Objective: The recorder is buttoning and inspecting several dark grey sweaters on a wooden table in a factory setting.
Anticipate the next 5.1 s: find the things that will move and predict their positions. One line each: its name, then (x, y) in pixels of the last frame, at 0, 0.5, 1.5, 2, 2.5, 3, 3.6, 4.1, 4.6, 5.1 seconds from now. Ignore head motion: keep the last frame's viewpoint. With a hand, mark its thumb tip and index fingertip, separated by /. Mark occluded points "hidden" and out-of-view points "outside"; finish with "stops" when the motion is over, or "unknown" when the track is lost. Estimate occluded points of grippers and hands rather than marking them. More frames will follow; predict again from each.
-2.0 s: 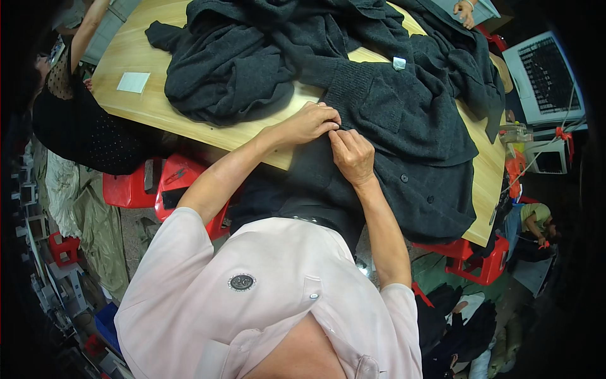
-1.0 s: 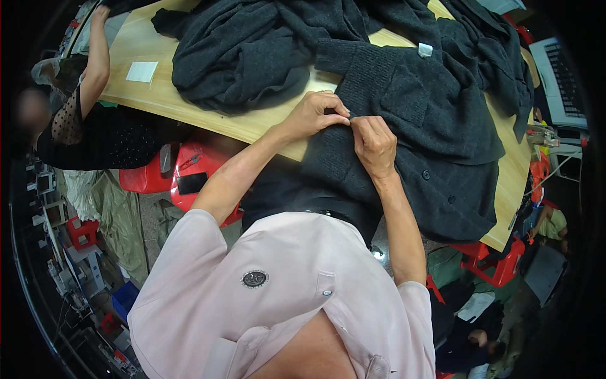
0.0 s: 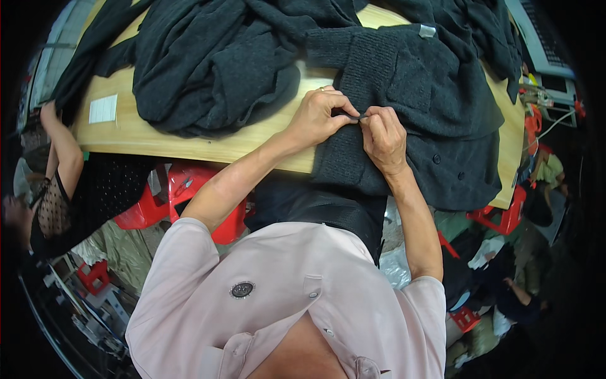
dark grey buttoned sweater: (417, 123) (413, 126) (423, 125) (424, 126) (428, 124) (425, 124) (423, 130) (427, 130) stops
left hand: (353, 124)/(355, 115) (352, 121)/(349, 111) (358, 125)/(355, 119) (388, 116)/(389, 111) (389, 123)/(385, 114) (378, 139)/(379, 128) (368, 142)/(386, 138) (414, 144)/(416, 137) (420, 145)/(422, 137) (419, 159)/(420, 148)
right hand: (365, 119)/(370, 122) (361, 117)/(364, 120) (379, 145)/(390, 132) (384, 141)/(388, 131) (396, 141)/(396, 139) (392, 141)/(394, 143) (418, 157)/(426, 154) (420, 157)/(425, 150) (427, 158)/(430, 156) (428, 158)/(430, 160)

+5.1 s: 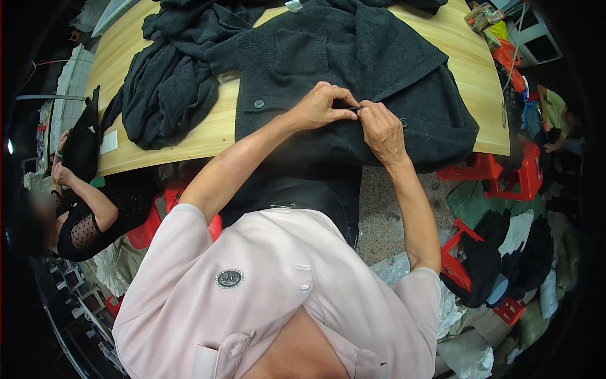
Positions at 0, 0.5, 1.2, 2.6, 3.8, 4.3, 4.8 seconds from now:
dark grey buttoned sweater: (350, 85) (345, 82) (361, 82) (368, 82) (307, 96) (96, 129) (82, 106)
left hand: (354, 118)/(354, 107) (353, 111)/(353, 107) (386, 93)/(386, 93) (395, 121)/(395, 112) (324, 150)/(322, 118) (153, 192)/(153, 165) (53, 121)/(46, 123)
right hand: (365, 113)/(366, 115) (364, 111)/(364, 109) (401, 128)/(400, 118) (404, 123)/(405, 123) (412, 104)/(420, 97) unknown

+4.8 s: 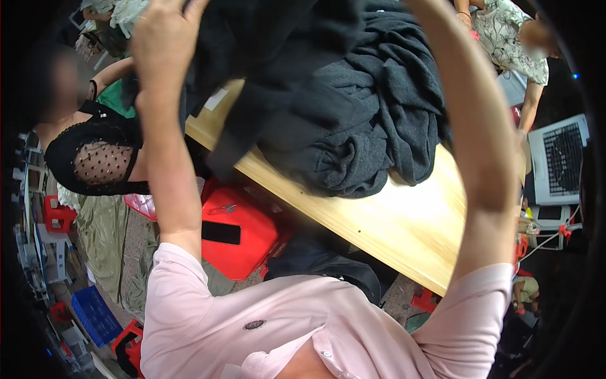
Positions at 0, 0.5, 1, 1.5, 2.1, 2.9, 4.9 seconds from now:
dark grey buttoned sweater: (275, 47) (232, 64) (233, 61) (238, 79) stops
dark grey buttoned sweater: hidden hidden hidden (331, 156) (335, 159) (348, 187) (435, 298)
bunched pile of dark grey sweaters: (355, 123) (355, 123) (355, 123) (399, 86) (391, 92) (356, 91) (403, 141)
left hand: (207, 2)/outside (269, 65)/(265, 52) (269, 78)/(263, 57) (308, 158)/(314, 137) (313, 188)/(307, 160) (339, 224)/(334, 215) (369, 269)/(381, 265)

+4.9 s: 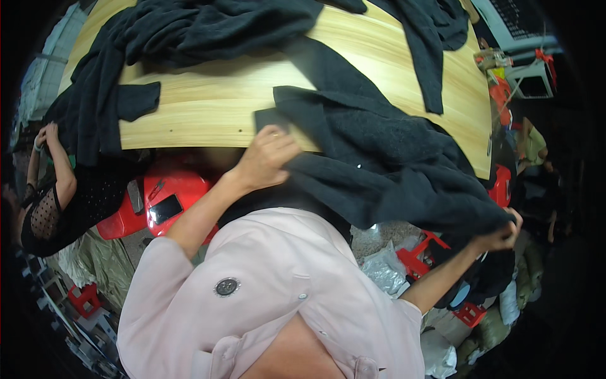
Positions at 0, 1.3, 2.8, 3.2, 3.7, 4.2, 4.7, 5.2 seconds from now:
dark grey buttoned sweater: (388, 166) (353, 118) (339, 118) (340, 110) (346, 109) (343, 113) (339, 112) (335, 113)
left hand: (286, 167)/(294, 156) (276, 64)/(279, 62) (258, 110)/(247, 109) (247, 83)/(228, 66) (248, 96)/(250, 89) (250, 92)/(249, 87) (253, 97)/(253, 93) (254, 111)/(253, 99)
right hand: (516, 226)/(507, 215) (424, 152)/(436, 145) (410, 94)/(421, 99) (409, 84)/(411, 74) (431, 102)/(430, 95) (262, 110)/(258, 100) (261, 103)/(258, 99) (258, 104)/(259, 103)

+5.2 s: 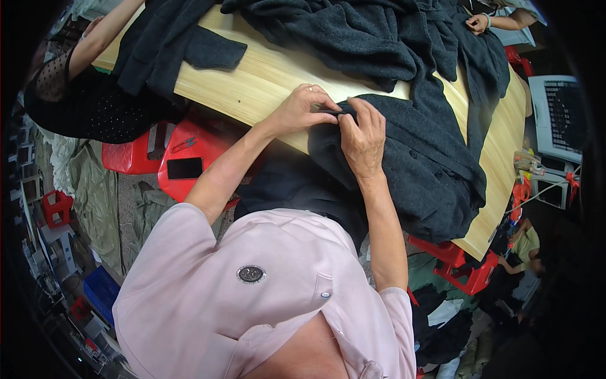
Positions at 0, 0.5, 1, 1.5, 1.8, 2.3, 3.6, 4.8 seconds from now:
left hand: (333, 122)/(337, 111) (333, 124)/(336, 115) (325, 113)/(333, 108) (350, 123)/(353, 115) (366, 122)/(372, 118) (368, 122)/(367, 115) (362, 117)/(371, 116) (401, 141)/(402, 137)
right hand: (343, 120)/(345, 120) (345, 123)/(347, 124) (348, 122)/(351, 117) (372, 138)/(376, 136) (368, 141)/(372, 132) (371, 137)/(372, 132) (387, 141)/(391, 142) (403, 153)/(405, 150)

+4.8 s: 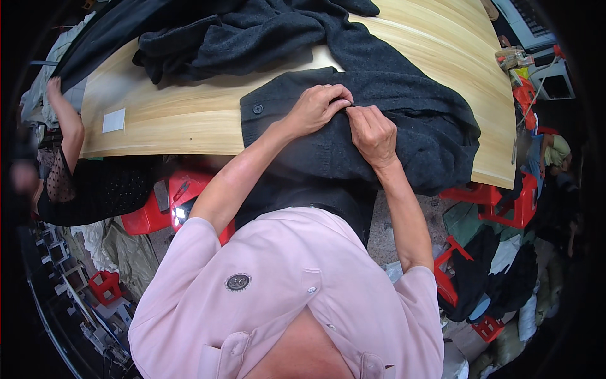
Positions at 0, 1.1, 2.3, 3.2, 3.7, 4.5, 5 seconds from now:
left hand: (346, 103)/(347, 98) (340, 110)/(347, 100) (338, 105)/(341, 100) (337, 97)/(341, 93) (325, 110)/(342, 104) (364, 106)/(369, 93) (378, 110)/(377, 103)
right hand: (354, 114)/(352, 110) (353, 111)/(352, 103) (352, 108)/(353, 105) (350, 106)/(350, 102) (370, 119)/(376, 116) (374, 126)/(376, 114) (381, 122)/(380, 117)

